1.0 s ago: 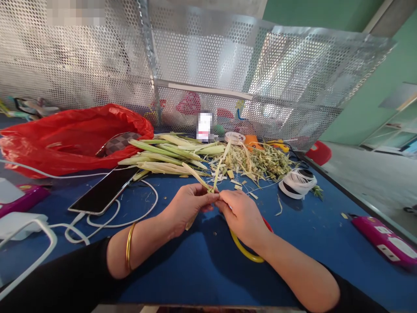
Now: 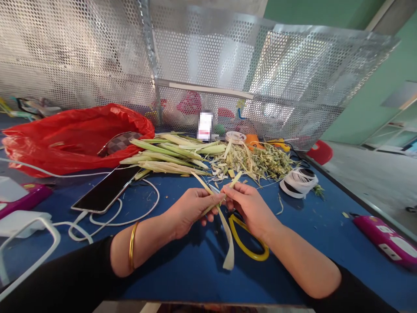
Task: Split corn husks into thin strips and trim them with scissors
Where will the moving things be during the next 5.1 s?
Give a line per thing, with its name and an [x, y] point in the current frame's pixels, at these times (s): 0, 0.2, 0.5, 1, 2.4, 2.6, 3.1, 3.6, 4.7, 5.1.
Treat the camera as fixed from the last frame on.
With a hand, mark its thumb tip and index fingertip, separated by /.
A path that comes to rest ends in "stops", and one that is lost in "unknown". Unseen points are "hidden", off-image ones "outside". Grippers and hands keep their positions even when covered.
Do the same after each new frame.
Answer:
woven corn husk strips: [220, 201] [220, 202] [220, 201] [221, 205] [224, 205] [221, 197] [215, 188] stops
left hand: [225, 192]/[220, 206] [228, 200]/[223, 209] [226, 200]/[219, 210] [224, 209]/[219, 225] [230, 204]/[230, 207] [224, 194]/[225, 196] [220, 192]/[219, 187] [219, 193]/[215, 187] [219, 191]/[217, 192] [213, 178]/[215, 187]
right hand: [224, 186]/[224, 196] [225, 187]/[224, 196] [226, 184]/[229, 199] [222, 198]/[223, 206] [226, 184]/[225, 195] [239, 178]/[235, 182] [212, 201]/[220, 217] [215, 206]/[221, 220] [219, 201]/[224, 217] [221, 200]/[227, 216]

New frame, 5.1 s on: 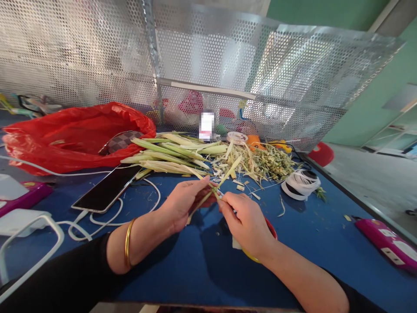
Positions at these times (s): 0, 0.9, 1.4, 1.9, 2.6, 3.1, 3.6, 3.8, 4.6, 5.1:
woven corn husk strips: [216, 190] [218, 190] [223, 202] [220, 200] [209, 184] [229, 203] [233, 208] [229, 208] [219, 190] [219, 194]
left hand: [215, 178]/[217, 188] [222, 192]/[219, 192] [229, 202]/[227, 206] [225, 199]/[224, 203] [211, 180]/[210, 182] [231, 205]/[233, 199] [240, 209]/[236, 216] [240, 210]/[238, 221] [223, 193]/[226, 188] [223, 195]/[226, 195]
right hand: [223, 201]/[229, 217] [222, 193]/[228, 207] [227, 188]/[227, 197] [233, 181]/[227, 190] [236, 183]/[237, 195] [233, 183]/[232, 193] [228, 189]/[232, 201] [230, 193]/[230, 200] [225, 199]/[220, 203] [211, 214]/[205, 212]

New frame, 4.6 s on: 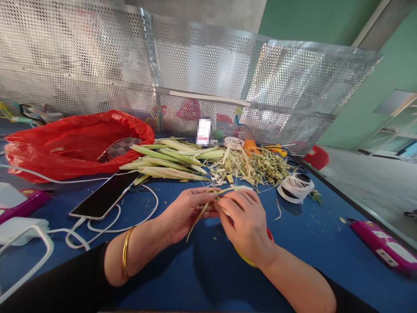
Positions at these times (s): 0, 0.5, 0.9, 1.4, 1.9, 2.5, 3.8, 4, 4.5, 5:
left hand: [219, 198]/[223, 193] [219, 199]/[223, 200] [221, 195]/[224, 198] [220, 196]/[220, 200] [215, 193]/[214, 197] [214, 194]/[214, 195] [227, 203]/[226, 204] [221, 199]/[218, 203] [217, 194]/[216, 198] [218, 197]/[215, 195]
right hand: [221, 203]/[217, 207] [208, 219]/[203, 217] [223, 200]/[221, 204] [221, 197]/[221, 205] [224, 200]/[216, 196] [216, 206]/[211, 203] [221, 197]/[223, 197] [220, 198]/[219, 196] [217, 203]/[210, 200] [225, 202]/[218, 202]

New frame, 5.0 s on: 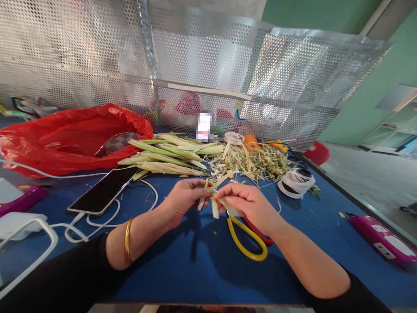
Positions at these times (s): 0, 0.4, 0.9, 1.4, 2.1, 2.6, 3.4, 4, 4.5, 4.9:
woven corn husk strips: [213, 191] [214, 194] [216, 195] [216, 197] [221, 200] [222, 209] [227, 223] [225, 214] [215, 202] [211, 197]
left hand: [218, 192]/[215, 190] [218, 196]/[215, 195] [217, 197]/[214, 197] [215, 202]/[216, 202] [218, 202]/[220, 204] [224, 213]/[225, 216] [228, 232]/[230, 240] [233, 220]/[226, 229] [223, 202]/[219, 210] [222, 199]/[213, 208]
right hand: [225, 197]/[218, 197] [224, 194]/[225, 204] [225, 201]/[231, 214] [220, 198]/[231, 212] [231, 182]/[231, 189] [221, 194]/[227, 202] [230, 183]/[232, 191] [234, 176]/[230, 184] [228, 185]/[229, 192] [210, 216]/[204, 215]

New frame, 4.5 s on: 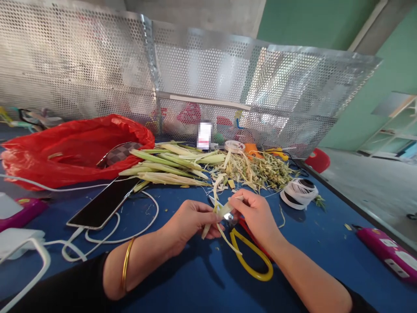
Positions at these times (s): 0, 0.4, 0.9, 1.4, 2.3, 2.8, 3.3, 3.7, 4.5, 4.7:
woven corn husk strips: [218, 216] [214, 211] [212, 209] [211, 203] [217, 210] [221, 214] [220, 225] [224, 227] [217, 208] [217, 208]
left hand: [226, 217]/[223, 225] [225, 213]/[216, 222] [223, 209]/[219, 215] [219, 199]/[216, 208] [224, 219]/[222, 218] [228, 216]/[225, 223] [227, 235]/[225, 243] [235, 239]/[230, 246] [224, 212]/[222, 209] [221, 210]/[218, 204]
right hand: [231, 197]/[232, 205] [213, 231]/[207, 230] [212, 257]/[202, 251] [221, 213]/[221, 214] [227, 203]/[226, 210] [228, 199]/[230, 212] [215, 217]/[218, 223] [221, 212]/[223, 218] [213, 243]/[212, 247] [210, 249]/[211, 251]

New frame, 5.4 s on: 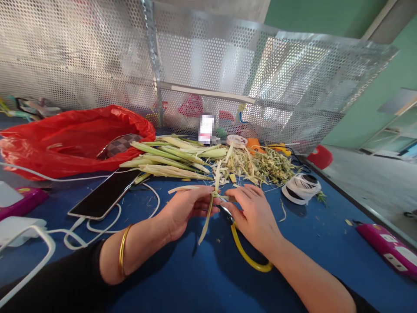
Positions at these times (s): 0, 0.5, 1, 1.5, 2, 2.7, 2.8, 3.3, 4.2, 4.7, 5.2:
woven corn husk strips: [214, 194] [217, 197] [221, 203] [224, 208] [223, 212] [221, 217] [223, 216] [217, 197] [222, 202] stops
left hand: [215, 189]/[219, 194] [225, 198]/[221, 203] [227, 205]/[224, 208] [229, 210]/[226, 215] [227, 214]/[225, 220] [232, 228]/[228, 235] [233, 220]/[229, 228] [223, 198]/[220, 201] [226, 202]/[225, 206] [226, 202]/[222, 208] [218, 197]/[225, 203]
right hand: [225, 202]/[226, 200] [225, 204]/[228, 217] [229, 194]/[228, 205] [226, 197]/[231, 209] [231, 193]/[233, 179] [220, 206]/[221, 213] [225, 201]/[221, 202] [224, 206]/[227, 216] [224, 206]/[223, 209] [228, 206]/[226, 214] [227, 202]/[220, 206]

